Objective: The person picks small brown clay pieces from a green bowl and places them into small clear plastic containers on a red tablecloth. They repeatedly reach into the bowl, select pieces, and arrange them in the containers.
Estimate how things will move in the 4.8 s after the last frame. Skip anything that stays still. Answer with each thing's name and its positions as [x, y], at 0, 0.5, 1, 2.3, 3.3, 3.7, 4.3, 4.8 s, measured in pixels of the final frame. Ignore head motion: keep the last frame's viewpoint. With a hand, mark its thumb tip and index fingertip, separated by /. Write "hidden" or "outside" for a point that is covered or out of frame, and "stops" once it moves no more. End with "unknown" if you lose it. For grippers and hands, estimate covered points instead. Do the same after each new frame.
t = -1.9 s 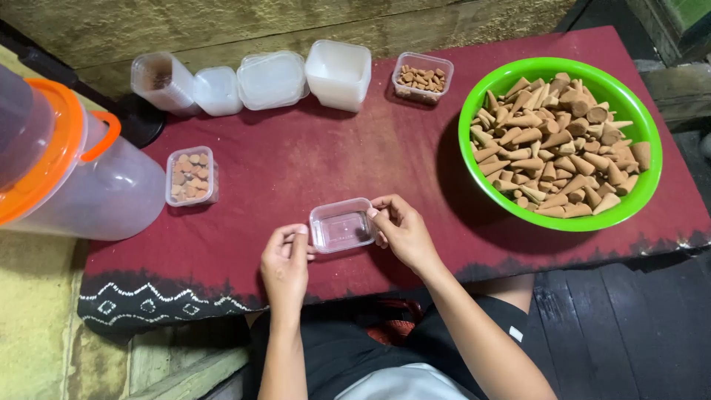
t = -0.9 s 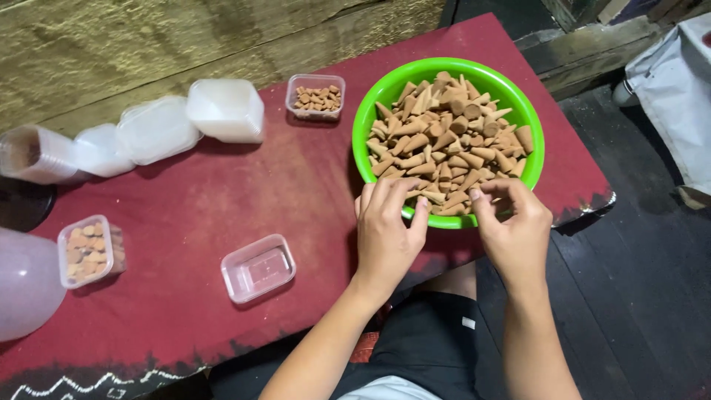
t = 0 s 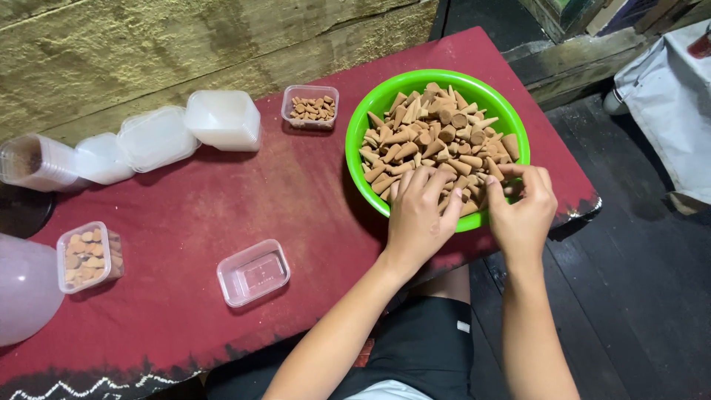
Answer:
small brown clay cone: [494, 170] [424, 190] [293, 234] [240, 274] stops
left hand: [456, 194]/[454, 181] [343, 256]/[341, 242] [212, 301]/[187, 286] [221, 297]/[211, 287] [222, 295]/[218, 288] stops
right hand: [489, 181]/[500, 171] [423, 196]/[430, 187] [299, 241]/[291, 225] [249, 282]/[246, 273] [248, 281]/[252, 276] [249, 281]/[254, 276] [250, 281]/[257, 276] [255, 277]/[258, 272]

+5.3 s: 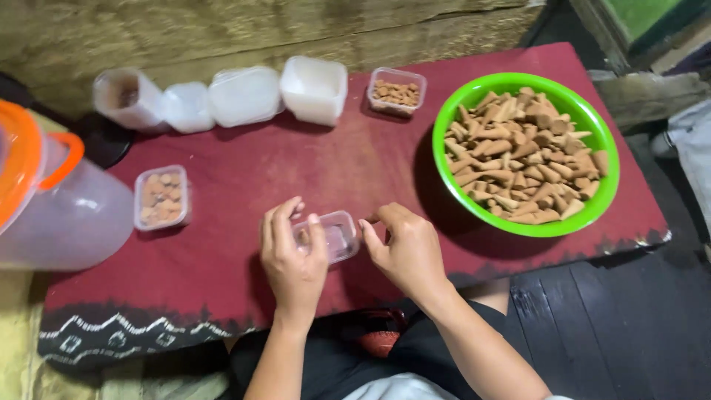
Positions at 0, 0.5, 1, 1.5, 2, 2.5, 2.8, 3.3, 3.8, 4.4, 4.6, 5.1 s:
small brown clay cone: hidden hidden hidden hidden [572, 171] [566, 174] [543, 184] [422, 208] [322, 234] [314, 237] [314, 236] [307, 236]
left hand: [308, 216]/[299, 200] [474, 184]/[484, 171] [490, 188]/[496, 180] [487, 187]/[494, 183] [495, 180]/[510, 168] [496, 180]/[512, 163] [490, 188]/[502, 171] [338, 261]/[339, 248] [276, 265]/[273, 255] [284, 261]/[278, 253] stops
right hand: [363, 227]/[369, 225] [498, 207]/[504, 204] [508, 195]/[516, 173] [523, 193]/[531, 176] [560, 184]/[571, 169] [568, 186]/[578, 168] [547, 194]/[553, 176] [436, 216]/[432, 209] [325, 245]/[317, 234] [318, 245]/[314, 241] [314, 246]/[310, 243] [308, 244]/[301, 241]

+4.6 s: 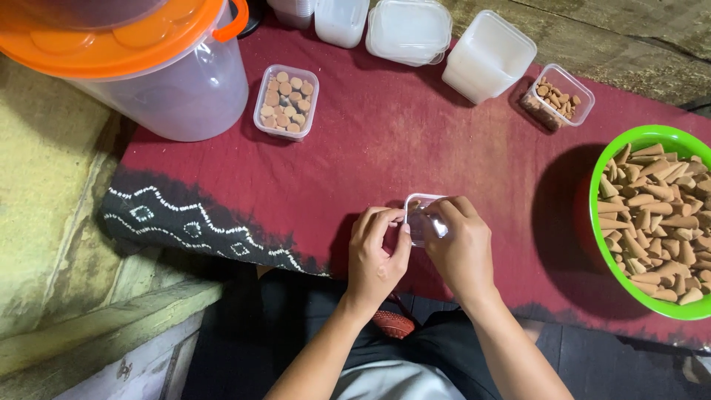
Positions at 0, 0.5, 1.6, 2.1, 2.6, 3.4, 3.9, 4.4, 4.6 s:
left hand: [405, 224]/[406, 215] [405, 224]/[405, 220] [404, 224]/[408, 219] [407, 229]/[408, 210] [505, 237]/[505, 220] [659, 276]/[675, 261] [655, 269]/[674, 256] [627, 260]/[650, 251] [639, 262]/[657, 253]
right hand: [425, 219]/[425, 215] [421, 216]/[419, 210] [419, 215]/[420, 209] [426, 220]/[432, 212] [523, 229]/[535, 222] outside/[710, 315] outside [703, 295]/[705, 297] [702, 295]/[706, 295]

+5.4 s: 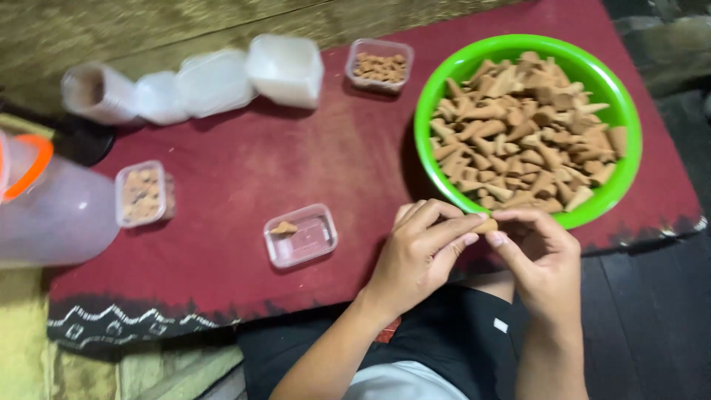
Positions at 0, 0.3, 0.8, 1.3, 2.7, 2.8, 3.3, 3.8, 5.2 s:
small brown clay cone: [484, 227] [423, 247] [339, 235] [304, 223] [301, 223] [302, 222] [299, 228] stops
left hand: [475, 233]/[485, 221] [400, 254]/[402, 243] [270, 266]/[278, 256] [240, 264]/[244, 254] [246, 257]/[247, 251] [244, 257]/[247, 250] [241, 254]/[232, 241] [315, 227]/[315, 214] [474, 190]/[483, 183]
right hand: [490, 232]/[495, 212] [425, 254]/[427, 239] [335, 249]/[323, 229] [303, 228]/[291, 229] [299, 235]/[290, 226] [302, 233]/[292, 226] [309, 234]/[305, 224] [368, 214]/[375, 205] [516, 201]/[520, 195]

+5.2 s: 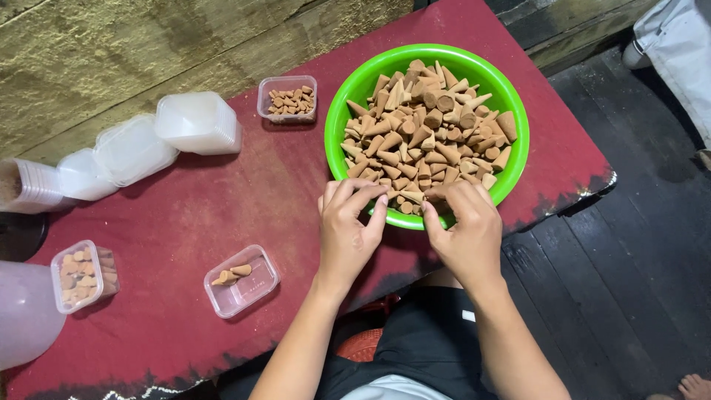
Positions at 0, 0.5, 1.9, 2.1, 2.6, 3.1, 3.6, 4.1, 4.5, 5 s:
small brown clay cone: hidden hidden [321, 269] [294, 284] [239, 319] [222, 312] [210, 331] [212, 399] [218, 297] [247, 268]
left hand: [383, 201]/[389, 194] [401, 187]/[409, 173] [287, 282]/[286, 269] [256, 299]/[255, 291] [213, 335]/[205, 324] [203, 332]/[195, 330] [181, 357]/[168, 350] outside [164, 337]/[162, 325] [204, 310]/[195, 301]
right hand: [425, 203]/[425, 197] [425, 184]/[437, 176] [341, 271]/[352, 256] [318, 281]/[328, 265] [264, 318]/[264, 301] [246, 308]/[246, 296] [243, 324]/[242, 312] outside/[252, 379] [220, 303]/[226, 299] [256, 273]/[252, 272]

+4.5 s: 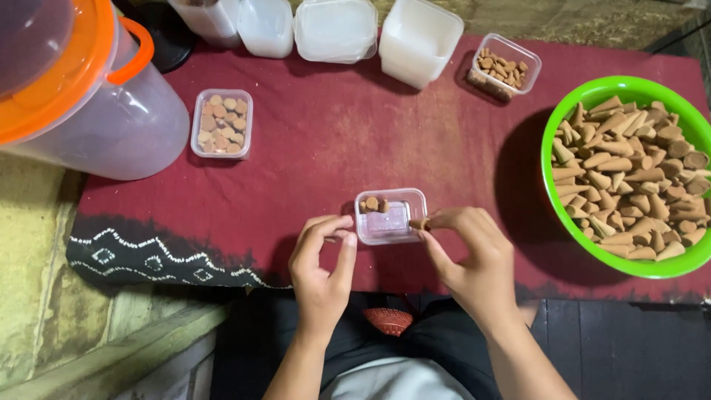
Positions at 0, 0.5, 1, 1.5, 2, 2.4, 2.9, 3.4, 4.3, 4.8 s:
small brown clay cone: [419, 224] [396, 205] [394, 203] [393, 202] [393, 203] [393, 203] [393, 206] [391, 204] stops
right hand: [420, 232]/[427, 230] [401, 215]/[405, 212] [402, 218]/[397, 210] [400, 218]/[397, 210] [399, 216]/[396, 211] [400, 216]/[397, 209] [399, 215]/[398, 208] [395, 219]/[395, 207] [396, 214]/[395, 208] [402, 216]/[405, 205]

